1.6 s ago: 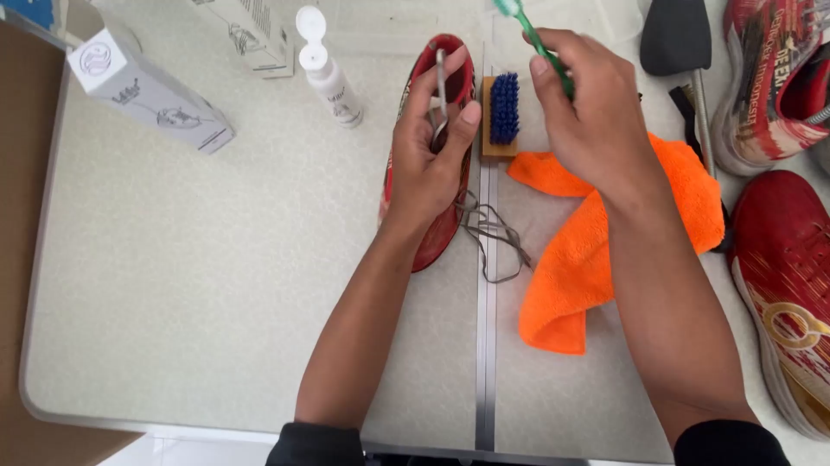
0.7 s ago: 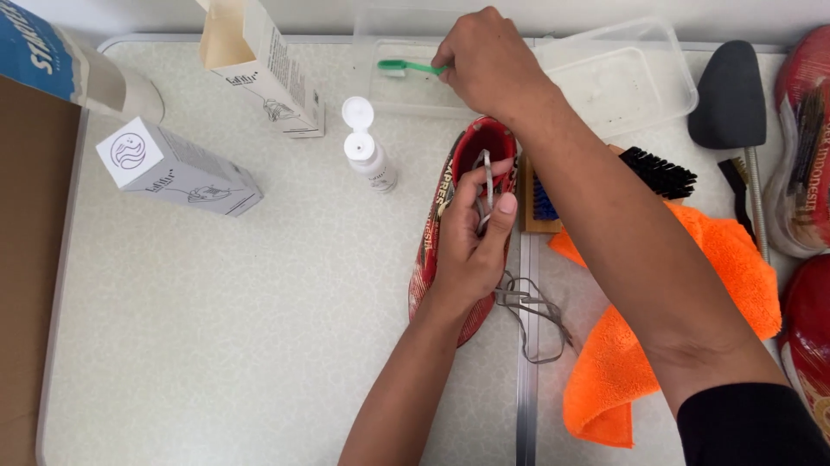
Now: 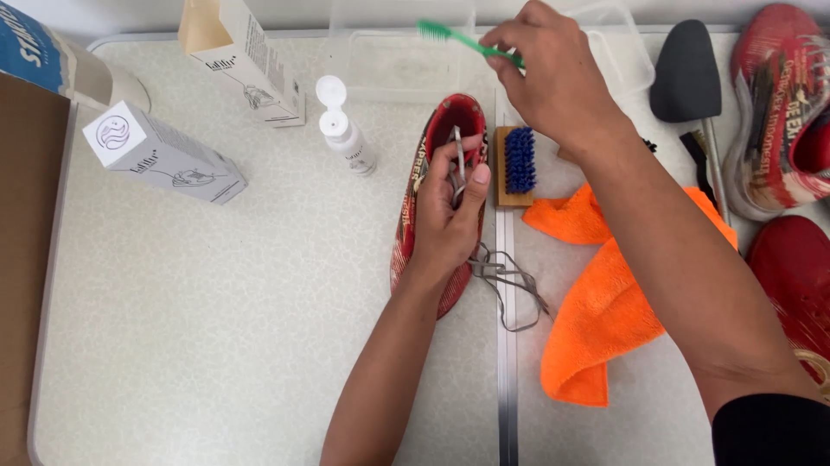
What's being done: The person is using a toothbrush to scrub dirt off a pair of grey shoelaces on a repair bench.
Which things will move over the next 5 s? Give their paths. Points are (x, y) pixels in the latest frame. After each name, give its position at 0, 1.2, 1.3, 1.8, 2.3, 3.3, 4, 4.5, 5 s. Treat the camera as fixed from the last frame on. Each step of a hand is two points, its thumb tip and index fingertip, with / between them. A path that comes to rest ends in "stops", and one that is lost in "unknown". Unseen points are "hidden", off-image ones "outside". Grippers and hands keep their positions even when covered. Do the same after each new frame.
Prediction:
green toothbrush: (495, 52) (587, 63) (578, 67) (552, 78) (554, 80) (586, 77) (595, 125) (657, 107) (680, 189)
grey shoelaces: (493, 265) (485, 264) (488, 263) (487, 264) (487, 264) (484, 264) (485, 265) (506, 264) (578, 242)
left hand: (485, 168)/(481, 140) (481, 164)/(476, 138) (482, 165)/(476, 140) (483, 164)/(479, 142) (485, 165)/(478, 143) (487, 167)/(479, 141) (486, 164)/(483, 140) (530, 196)/(541, 133) (603, 257)/(588, 258)
right hand: (492, 53)/(484, 41) (579, 63)/(577, 55) (570, 66)/(570, 59) (550, 77)/(545, 69) (555, 75)/(549, 70) (586, 78)/(585, 65) (594, 131)/(589, 117) (654, 105)/(625, 100) (602, 206)/(589, 182)

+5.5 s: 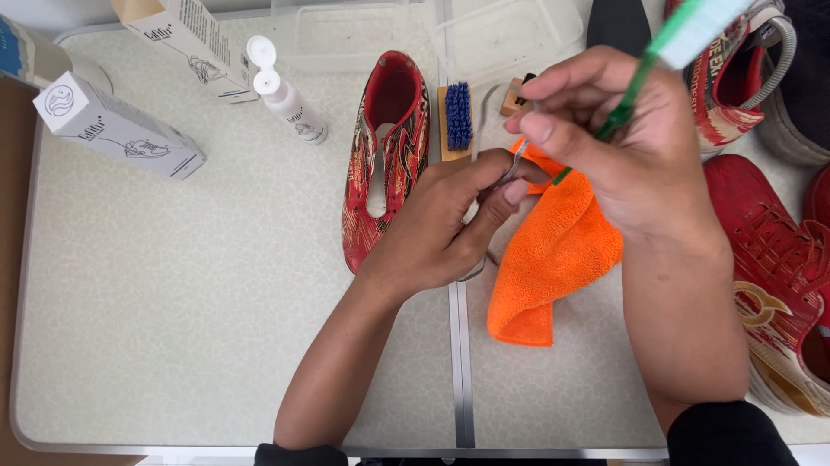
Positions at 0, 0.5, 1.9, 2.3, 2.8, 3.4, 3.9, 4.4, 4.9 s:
green toothbrush: (625, 109) (612, 132) (648, 109) (627, 110) (662, 101) (635, 101) (614, 121) (662, 110) (625, 117)
grey shoelaces: (501, 181) (481, 199) (498, 208) (496, 217) (502, 209) (492, 210) (491, 211) (500, 207) (491, 209)
left hand: (525, 187)/(542, 187) (522, 192)/(493, 176) (539, 232)/(551, 155) (538, 241)/(558, 156) (537, 250)/(560, 156) (525, 253)/(559, 156) (533, 250)/(563, 156) (540, 258)/(568, 153) (539, 256)/(564, 156)
right hand: (522, 123)/(532, 92) (519, 153)/(519, 121) (556, 132)/(599, 148) (520, 167)/(592, 133) (549, 149)/(661, 108) (521, 169)/(620, 122) (497, 201)/(591, 146) (550, 174)/(695, 116) (519, 182)/(625, 132)

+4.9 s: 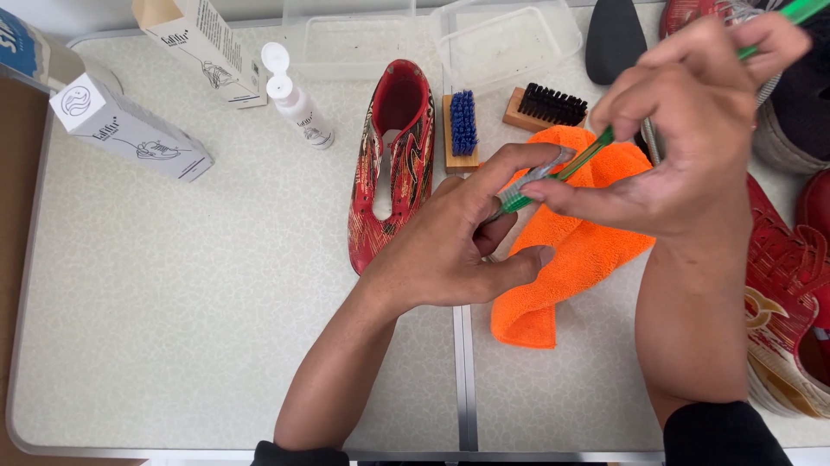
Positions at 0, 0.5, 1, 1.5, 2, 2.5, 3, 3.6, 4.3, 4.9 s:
green toothbrush: (622, 126) (630, 118) (603, 129) (659, 107) (596, 134) (677, 104) (618, 121) (666, 104) (576, 145) (619, 120)
left hand: (542, 258)/(566, 161) (538, 252)/(559, 160) (539, 251)/(557, 161) (546, 254)/(565, 151) (547, 248)/(560, 153) (559, 258)/(569, 155) (556, 253)/(564, 155) (558, 259)/(569, 151) (562, 259)/(563, 158) (565, 257)/(569, 153)
right hand: (522, 186)/(622, 139) (515, 205)/(598, 135) (497, 209)/(575, 146) (549, 179)/(655, 97) (492, 219)/(580, 148) (561, 186)/(687, 94) (509, 207)/(604, 128) (557, 182)/(685, 102) (493, 242)/(565, 153) (518, 211)/(610, 122)

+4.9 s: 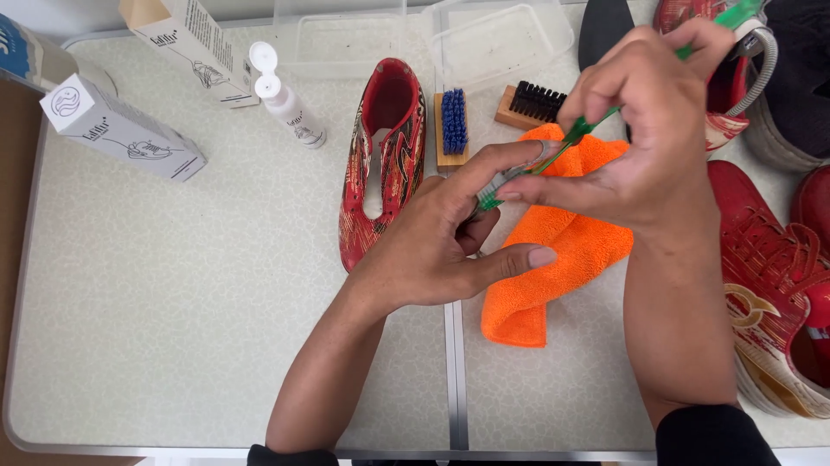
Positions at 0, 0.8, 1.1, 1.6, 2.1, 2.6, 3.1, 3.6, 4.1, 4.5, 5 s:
green toothbrush: (603, 116) (578, 121) (615, 104) (540, 128) (536, 144) (586, 110) (610, 95) (624, 108) (609, 135) (604, 129) (581, 132)
grey shoelaces: (476, 211) (457, 209) (466, 206) (450, 198) (448, 195) (458, 191) (467, 156) (463, 173) (453, 275) stops
left hand: (550, 255)/(553, 150) (523, 248)/(525, 142) (503, 251)/(530, 128) (439, 212)/(497, 110) (433, 209)/(503, 108) (418, 199)/(505, 104) (449, 172)/(500, 101) (486, 176)/(513, 117) (434, 181)/(489, 106) (431, 181)/(501, 116) (440, 178)/(500, 121)
right hand: (503, 210)/(595, 119) (484, 201)/(576, 125) (525, 142)/(637, 109) (479, 177)/(545, 124) (480, 135)/(491, 139) (546, 106)/(568, 112) (591, 114)/(586, 97) (599, 98)/(598, 123) (566, 93)/(587, 137) (556, 93)/(584, 137) (532, 99)/(573, 148)

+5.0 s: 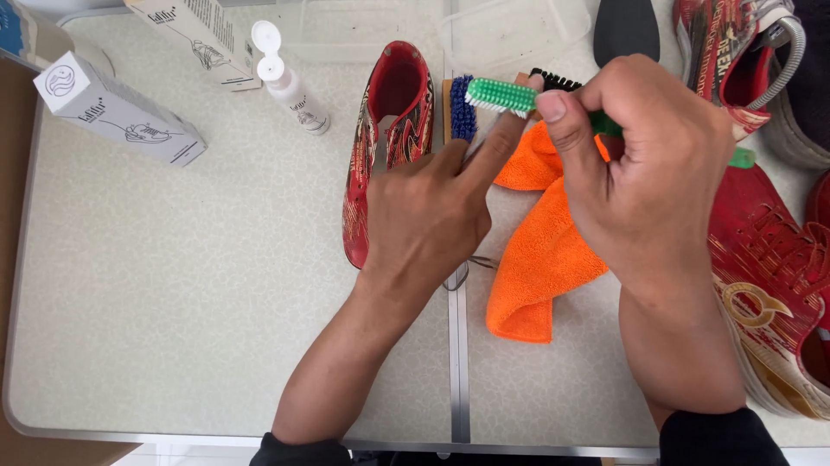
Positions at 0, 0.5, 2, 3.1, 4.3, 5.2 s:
green toothbrush: (603, 123) (666, 96) (576, 164) (585, 176) (601, 170) (583, 172)
grey shoelaces: (463, 269) (472, 192) (494, 195) (492, 209) (493, 216) (486, 219)
left hand: (450, 168)/(516, 110) (465, 169)/(532, 107) (470, 135)/(454, 47) (480, 130)/(470, 139) (459, 121)/(468, 76) (486, 139)/(501, 107)
right hand: (553, 86)/(594, 139) (627, 87)/(641, 119) (492, 175)/(496, 172) (507, 172)/(510, 181) (523, 151)/(527, 174) (512, 156)/(515, 175)

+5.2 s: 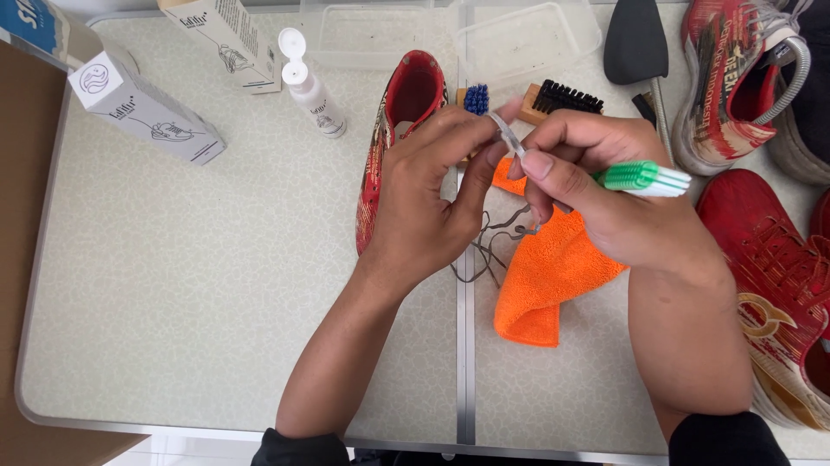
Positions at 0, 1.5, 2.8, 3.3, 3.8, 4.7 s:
green toothbrush: (594, 177) (594, 151) (623, 110) (613, 114) (637, 130) (638, 128)
grey shoelaces: (499, 220) (493, 211) (519, 219) (514, 220) (519, 230) (514, 256)
left hand: (501, 144)/(517, 113) (516, 166)/(503, 84) (553, 242)/(556, 130) (547, 227)/(544, 110) (546, 276)/(568, 151) (529, 305)/(579, 215)
right hand: (526, 160)/(528, 179) (570, 199)/(526, 146) (567, 114)/(586, 138) (555, 126)/(573, 146) (644, 107)/(611, 151) (600, 146)/(610, 153)

